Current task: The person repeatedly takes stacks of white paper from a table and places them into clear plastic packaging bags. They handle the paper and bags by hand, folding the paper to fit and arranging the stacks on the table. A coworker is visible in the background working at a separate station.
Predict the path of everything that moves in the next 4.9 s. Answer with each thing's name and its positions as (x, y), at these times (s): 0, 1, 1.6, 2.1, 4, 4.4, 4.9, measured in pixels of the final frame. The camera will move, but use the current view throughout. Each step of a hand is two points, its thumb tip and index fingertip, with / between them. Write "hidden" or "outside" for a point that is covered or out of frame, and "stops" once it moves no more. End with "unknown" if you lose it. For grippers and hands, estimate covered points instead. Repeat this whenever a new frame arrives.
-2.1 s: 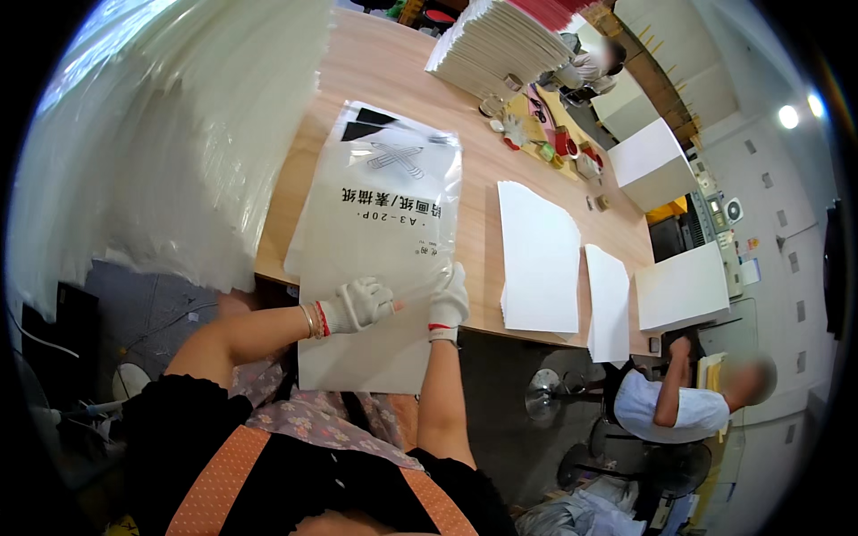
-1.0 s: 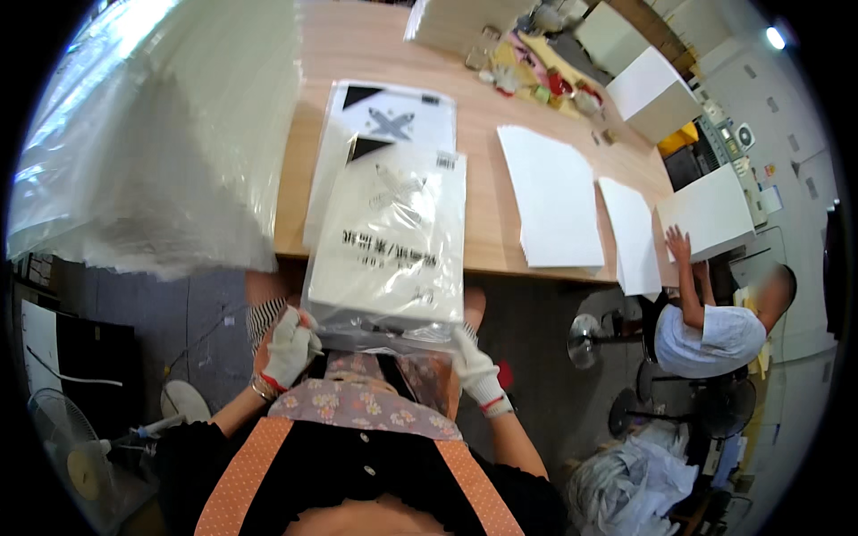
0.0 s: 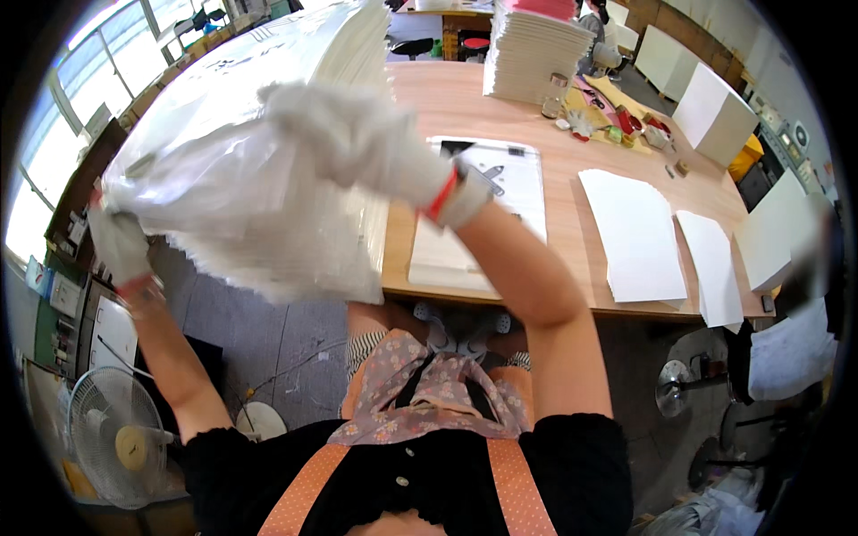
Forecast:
clear printed plastic bag: (483, 208) (489, 216) (494, 221) (512, 226) (510, 217) (505, 220) (486, 318)
stack of white paper: (633, 234) (633, 234) (633, 234) (643, 238) (509, 287) (494, 298) (483, 317)
left hand: (119, 196)/(110, 181) (487, 250)/(481, 252) (505, 178)/(506, 168) (485, 213)/(488, 185) (530, 274)/(531, 261) (446, 245)/(447, 230) (399, 388)/(407, 373)
right hand: (292, 148)/(268, 107) (499, 255)/(490, 258) (491, 217)/(489, 212) (614, 298)/(634, 281) (556, 284)/(576, 275) (557, 272)/(570, 258) (510, 401)/(512, 374)

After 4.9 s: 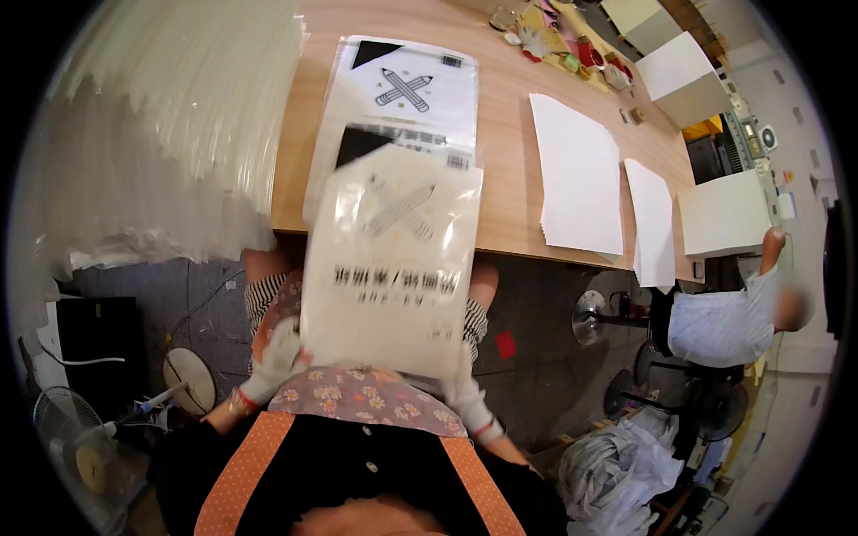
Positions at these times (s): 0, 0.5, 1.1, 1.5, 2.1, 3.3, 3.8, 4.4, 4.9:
clear printed plastic bag: (395, 252) (412, 220) hidden hidden hidden hidden hidden hidden hidden
stack of white paper: (393, 261) (419, 216) hidden hidden hidden hidden hidden hidden hidden
clear printed plastic bag: (399, 100) (399, 100) (399, 100) (399, 100) (401, 136) (420, 150) (439, 155) (413, 150) (398, 154)
stack of white paper: (579, 177) (579, 177) (579, 177) (579, 177) (579, 177) (579, 177) (585, 179) (516, 247) (524, 254)
left hand: (304, 343)/(310, 324) (323, 293)/(329, 295) unknown
right hand: (425, 354)/(427, 326) (481, 322)/(487, 299) (431, 60)/(422, 12) (112, 213)/(89, 145) (385, 314)/(380, 306) (414, 211)/(413, 195) (554, 222)/(575, 208) (548, 296)/(533, 283) (505, 285)/(510, 275)

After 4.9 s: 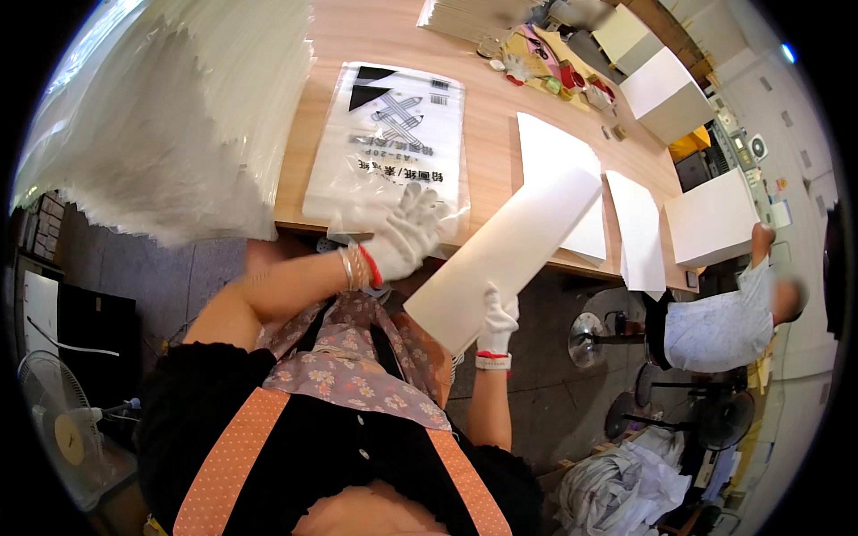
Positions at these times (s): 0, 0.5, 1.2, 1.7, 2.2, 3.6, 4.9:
clear printed plastic bag: (389, 161) (392, 151) (411, 151) (414, 159) (381, 250) (151, 15) hidden
stack of white paper: (507, 255) (441, 263) (443, 222) (397, 223) (378, 252) outside hidden
left hand: (417, 241)/(440, 223) (415, 164)/(418, 166) (476, 221)/(484, 213) (359, 177)/(360, 165) (300, 335)/(311, 317) unknown
right hand: (489, 285)/(494, 277) (485, 333)/(482, 313) (465, 268)/(471, 248) (470, 207)/(487, 198) (406, 376)/(409, 346) (170, 45)/(175, 30) (428, 184)/(439, 179)

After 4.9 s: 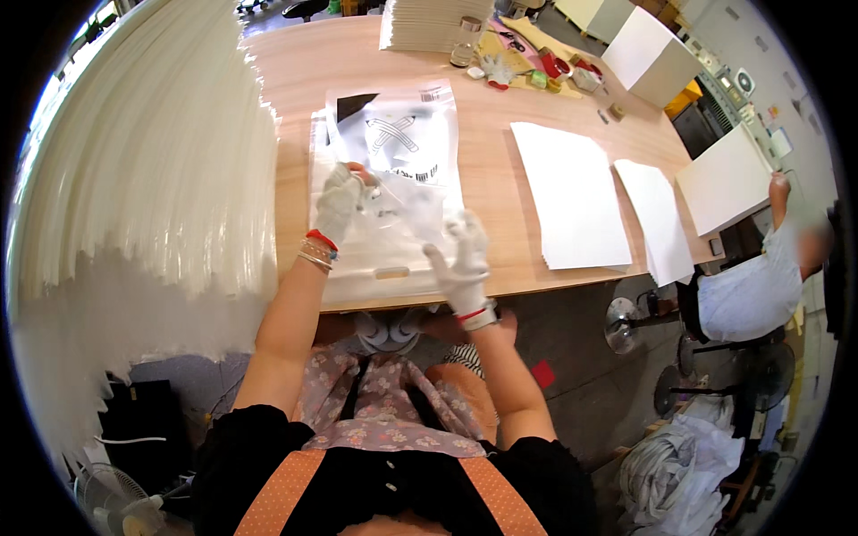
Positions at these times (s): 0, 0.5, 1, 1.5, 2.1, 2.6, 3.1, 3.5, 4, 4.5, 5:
clear printed plastic bag: (389, 181) (387, 224) (390, 225) (390, 225) (378, 213) (403, 185) (403, 200) (403, 315) (402, 278) (207, 245) hidden
stack of white paper: (572, 194) (572, 194) (582, 198) (510, 295) (561, 275) (432, 268) (399, 297) (400, 326) (399, 274) (201, 203) hidden
left hand: (360, 175)/(366, 172) (371, 208)/(373, 177) (422, 301)/(428, 289) (450, 330)/(451, 305) (434, 214)/(434, 181) (452, 261)/(457, 243) (338, 248)/(331, 231) (329, 424)/(330, 411) (336, 372)/(340, 372) unknown
right hand: (431, 243)/(442, 234) (450, 277)/(445, 263) (561, 236)/(569, 235) (548, 321)/(536, 316) (531, 338)/(540, 325) (476, 264)/(498, 244) (471, 254)/(487, 232) (454, 414)/(460, 389) (499, 364)/(496, 348) (433, 238)/(409, 195) (221, 415)/(180, 386)

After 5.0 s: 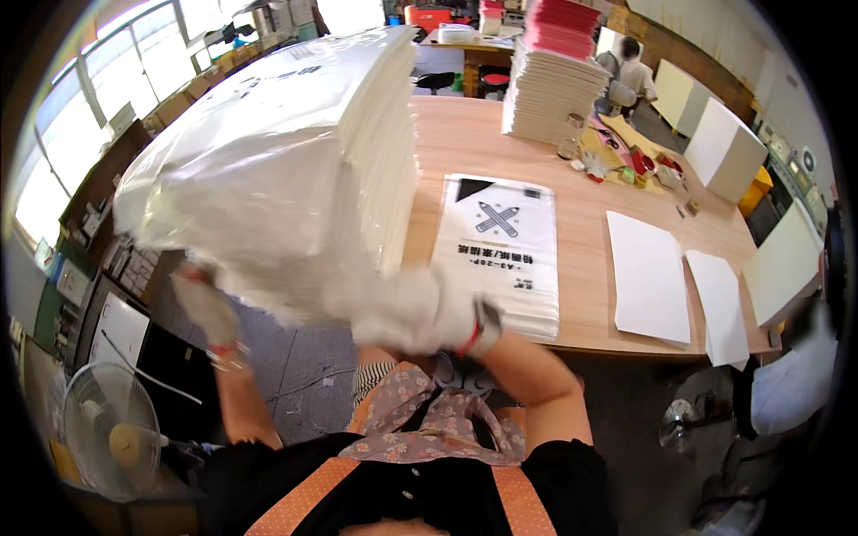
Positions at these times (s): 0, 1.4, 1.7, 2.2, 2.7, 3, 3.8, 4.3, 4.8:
clear printed plastic bag: (496, 252) (512, 232) (503, 257) (494, 267) (494, 267) (494, 267) (495, 268) (523, 254) (509, 302)
stack of white paper: (649, 277) (649, 277) (649, 277) (664, 278) (616, 331) (587, 347) (591, 301) (519, 318) (485, 358)
left hand: (208, 261)/(216, 257) (507, 235)/(511, 230) (512, 232)/(514, 217) (488, 273)/(493, 251) (546, 357)/(555, 349) (538, 391)/(545, 360) (517, 226)/(528, 223) (546, 326)/(553, 313) (431, 340)/(428, 332)
right hand: (362, 325)/(338, 292) (506, 267)/(511, 257) (486, 295)/(488, 282) (632, 312)/(645, 306) (571, 383)/(571, 375) (584, 384)/(577, 376) (604, 390)/(606, 376) (574, 318)/(593, 310) (552, 374)/(567, 354)

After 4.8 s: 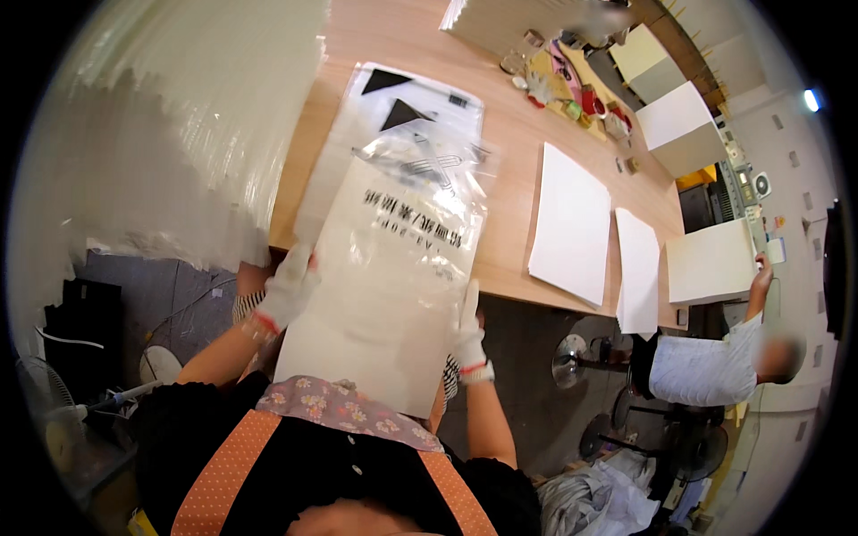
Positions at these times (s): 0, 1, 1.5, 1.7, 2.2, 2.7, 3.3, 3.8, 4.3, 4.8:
clear printed plastic bag: (409, 221) (427, 174) hidden (90, 57) hidden hidden hidden hidden hidden hidden
stack of white paper: (375, 295) (424, 171) hidden hidden hidden hidden hidden hidden hidden hidden
clear printed plastic bag: (389, 107) (389, 107) (389, 107) (389, 107) (403, 170) (396, 168) (398, 180) (383, 169) stops
stack of white paper: (571, 224) (571, 224) (571, 224) (571, 224) (571, 224) (571, 224) (571, 224) (584, 237) (504, 293) (487, 292)
left hand: (315, 267)/(312, 256) (379, 386)/(377, 372) unknown
right hand: (450, 313)/(469, 291) (435, 304)/(424, 279) unknown

